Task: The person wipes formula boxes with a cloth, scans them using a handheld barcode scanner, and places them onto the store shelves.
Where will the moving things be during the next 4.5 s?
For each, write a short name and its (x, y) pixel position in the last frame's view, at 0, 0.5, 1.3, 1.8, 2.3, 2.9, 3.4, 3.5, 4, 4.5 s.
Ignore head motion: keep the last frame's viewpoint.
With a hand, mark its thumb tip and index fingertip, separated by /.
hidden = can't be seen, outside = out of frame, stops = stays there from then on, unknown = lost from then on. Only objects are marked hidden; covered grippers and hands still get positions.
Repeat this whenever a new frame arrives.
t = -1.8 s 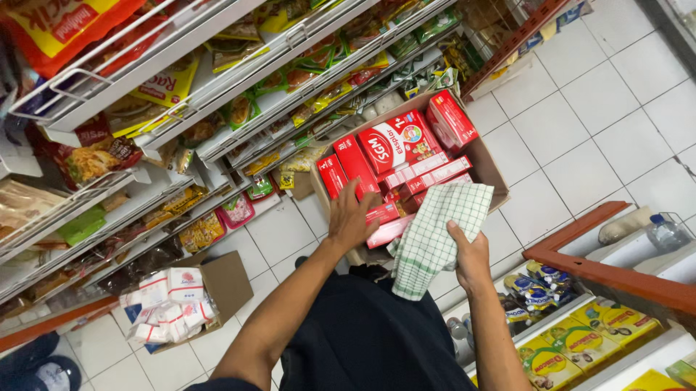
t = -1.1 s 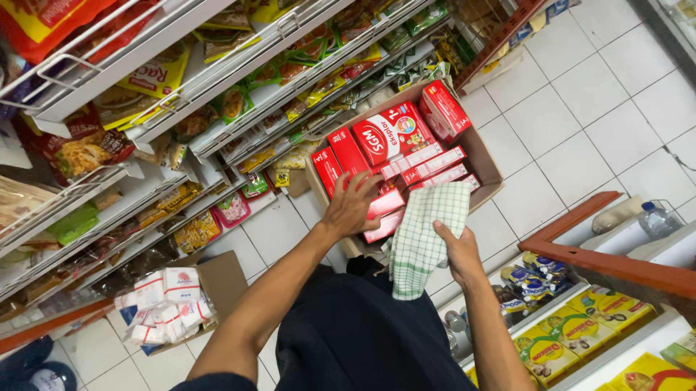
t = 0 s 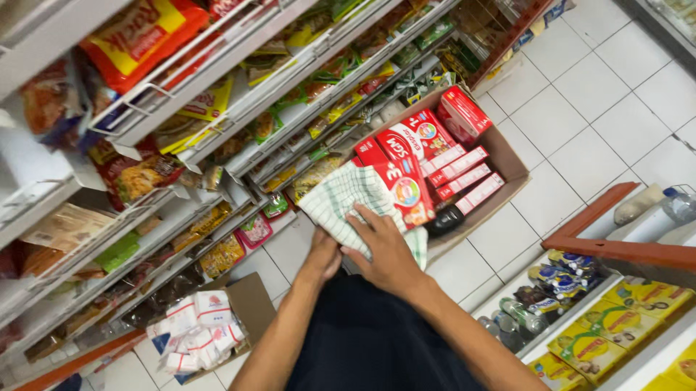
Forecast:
green-checked white cloth: (350, 206) (375, 207) (386, 231) (390, 215) (451, 222) (449, 259) (397, 234) (383, 249) (361, 239) (421, 188)
red SGM Eksplor 3+ formula box (blue flavour label): (389, 198) (343, 226) (362, 238) (415, 203) (392, 218) (403, 222) (394, 219) (388, 219) (328, 229) (364, 224)
left hand: (348, 222)/(345, 201) (325, 252)/(330, 220) (353, 265)/(361, 242) (362, 223)/(380, 211) (351, 242)/(368, 227) (394, 287)/(401, 225) (374, 253)/(386, 221) (359, 249)/(360, 219) (306, 252)/(313, 226) (339, 237)/(354, 221)
right hand: (347, 250)/(351, 215) (344, 226)/(359, 195) (378, 240)/(394, 214) (367, 264)/(377, 232) (451, 218)/(449, 205) (449, 232)/(450, 211) (365, 256)/(380, 217) (356, 274)/(357, 237) (362, 265)/(359, 233) (403, 227)/(410, 202)

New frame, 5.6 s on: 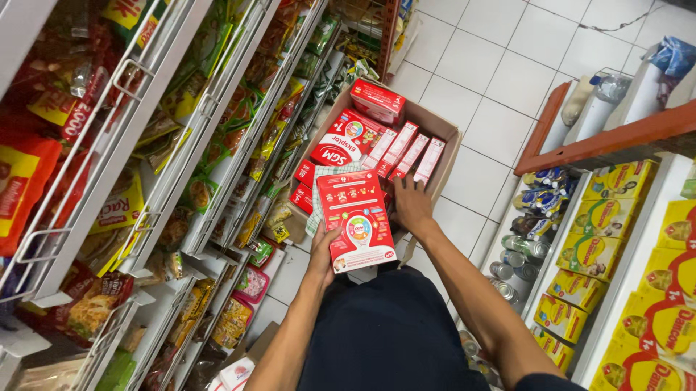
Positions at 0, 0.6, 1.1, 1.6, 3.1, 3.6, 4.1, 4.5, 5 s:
black handheld barcode scanner: (393, 206) (339, 239) (292, 283) (335, 293) (608, 291) (556, 255) (494, 214) (499, 256) outside
red SGM Eksplor 3+ formula box (blue flavour label): (356, 220) (324, 234) (290, 246) (343, 263) (479, 178) (465, 161) (459, 145) (472, 162) (560, 323)
left hand: (338, 229)/(338, 213) (301, 245)/(320, 234) (284, 279)/(276, 251) (309, 285)/(306, 260) (459, 188)/(466, 179) (446, 170)/(454, 163) (434, 151)/(447, 146) (434, 177)/(454, 173) (492, 294)/(521, 292)
right hand: (393, 218)/(397, 181) (407, 219)/(413, 169) (371, 227)/(352, 218) (395, 239)/(380, 234) (486, 266)/(496, 255) (447, 252)/(459, 250) (418, 231)/(432, 234) (447, 250)/(460, 243) (490, 363)/(520, 369)

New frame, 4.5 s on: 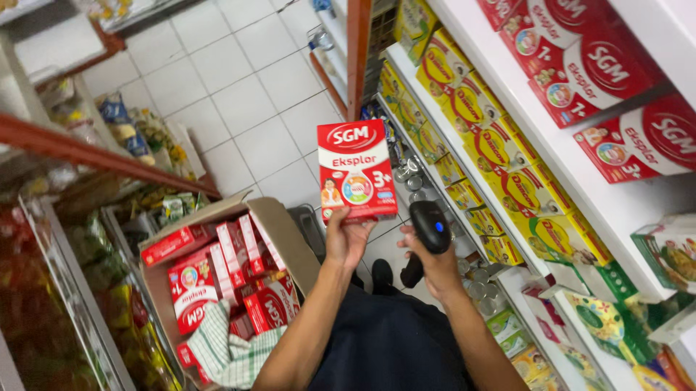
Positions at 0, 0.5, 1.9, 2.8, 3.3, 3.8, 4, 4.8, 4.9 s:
black handheld barcode scanner: (428, 230) (556, 268) outside outside outside outside outside outside outside
red SGM Eksplor 3+ formula box (blue flavour label): (356, 171) (522, 204) outside outside outside outside outside outside outside
left hand: (347, 205)/(354, 187) (461, 231)/(473, 207) (643, 291)/(647, 248) outside outside outside outside outside outside
right hand: (408, 237)/(409, 222) (512, 268)/(529, 250) (660, 343)/(677, 341) outside outside outside outside outside outside

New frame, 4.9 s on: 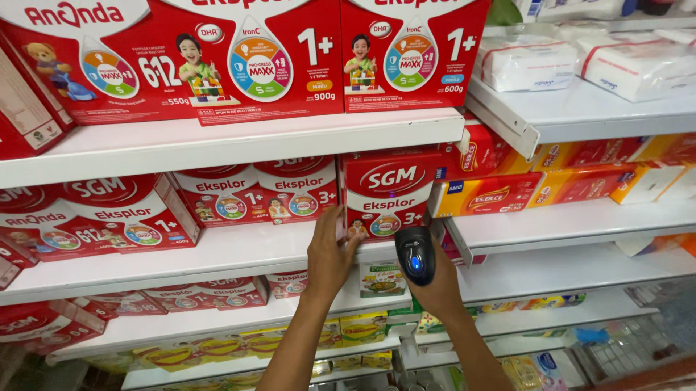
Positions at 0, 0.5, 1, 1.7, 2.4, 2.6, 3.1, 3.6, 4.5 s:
black handheld barcode scanner: (414, 255) (421, 251) (407, 300) outside outside outside outside outside outside
left hand: (361, 235)/(339, 207) (365, 229)/(343, 205) (342, 275)/(318, 253) outside outside outside outside outside outside
right hand: (400, 266)/(418, 233) (409, 264)/(422, 219) (381, 303)/(403, 271) outside outside outside outside outside outside

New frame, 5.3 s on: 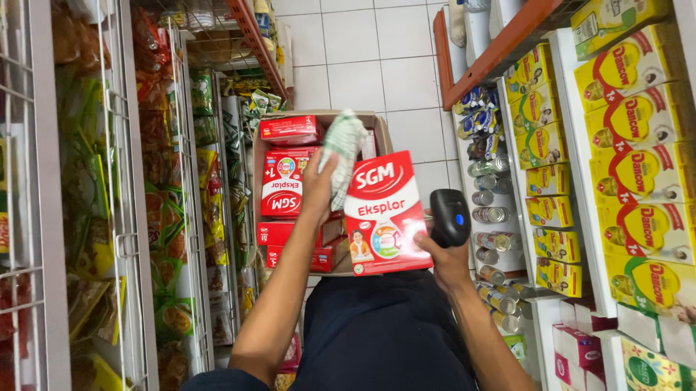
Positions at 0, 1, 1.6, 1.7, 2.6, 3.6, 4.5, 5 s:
green-checked white cloth: (341, 152) (339, 183) (372, 157) (375, 154) (328, 186) (300, 220) stops
black handheld barcode scanner: (449, 218) (445, 205) (428, 204) (430, 209) (455, 190) (425, 235) (498, 244) outside
red SGM Eksplor 3+ formula box (orange flavour label): (385, 214) (387, 190) (378, 208) (377, 216) (394, 178) (378, 175) (437, 197) (642, 319)
left hand: (339, 156)/(343, 147) (348, 183)/(379, 185) (374, 184)/(366, 155) (375, 173)/(364, 146) (332, 205)/(312, 179) (361, 181)/(377, 179) (408, 201)/(397, 172) (574, 320)/(599, 285)
right hand: (415, 238)/(427, 211) (417, 219)/(421, 197) (401, 223)/(409, 213) (405, 230)/(411, 215) (420, 202)/(436, 181) (407, 250)/(414, 232) (464, 250)/(481, 228) (615, 390)/(656, 387)

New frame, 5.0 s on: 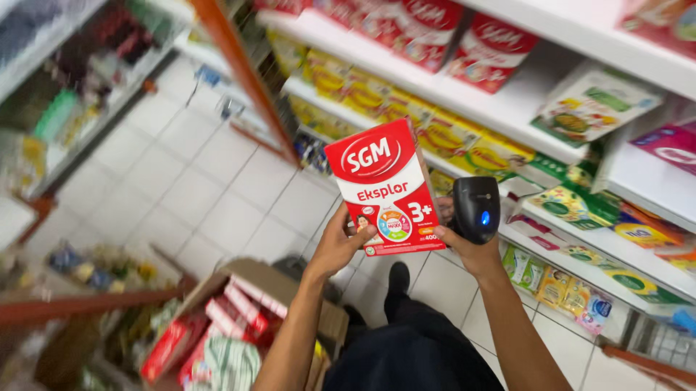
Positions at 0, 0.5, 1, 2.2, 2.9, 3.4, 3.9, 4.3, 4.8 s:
green-checked white cloth: (226, 364) (226, 364) (226, 364) (226, 364) (226, 364) (226, 364) (204, 374) (258, 315) (279, 339)
black handheld barcode scanner: (475, 210) (593, 210) (603, 183) (555, 179) (417, 189) (301, 271) (283, 291) (279, 284) (280, 298)
red SGM Eksplor 3+ formula box (orange flavour label): (386, 189) (540, 106) (614, 49) (612, 60) (644, 23) hidden hidden hidden hidden
left hand: (374, 228)/(365, 196) (500, 152)/(493, 91) (566, 87)/(566, 21) (569, 94)/(538, 91) (365, 225)/(360, 210) (282, 345)/(268, 344) (246, 348)/(214, 345) (272, 319)/(260, 316) outside
right hand: (434, 229)/(444, 202) (543, 207)/(557, 205) (558, 178)/(578, 181) (533, 189)/(575, 159) (398, 205)/(395, 177) (301, 292)/(291, 285) (289, 309)/(284, 306) (282, 303)/(279, 303) (286, 320)/(276, 314)

